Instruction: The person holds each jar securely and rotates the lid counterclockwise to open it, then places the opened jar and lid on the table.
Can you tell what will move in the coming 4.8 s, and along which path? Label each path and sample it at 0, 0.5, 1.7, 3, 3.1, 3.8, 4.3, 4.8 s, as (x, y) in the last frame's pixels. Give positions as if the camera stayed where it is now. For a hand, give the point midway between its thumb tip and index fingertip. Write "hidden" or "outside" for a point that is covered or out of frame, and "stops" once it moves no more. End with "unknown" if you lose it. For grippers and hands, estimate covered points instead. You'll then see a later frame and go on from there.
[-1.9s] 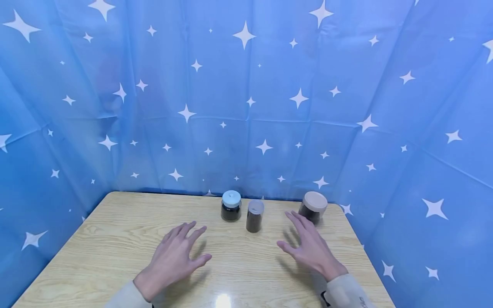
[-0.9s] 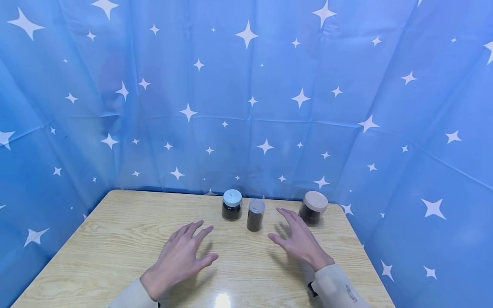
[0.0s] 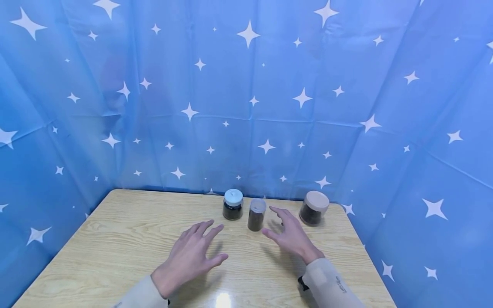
slim clear jar of dark contents with translucent lid: (257, 216) (257, 216) (257, 216) (262, 226) (263, 227) (266, 236) (265, 242) (261, 250)
left hand: (230, 241) (235, 241) (247, 242) (253, 238) (252, 237) (251, 234) (254, 237) (257, 248)
right hand: (272, 217) (267, 216) (261, 215) (265, 227) (265, 229) (268, 238) (268, 244) (263, 250)

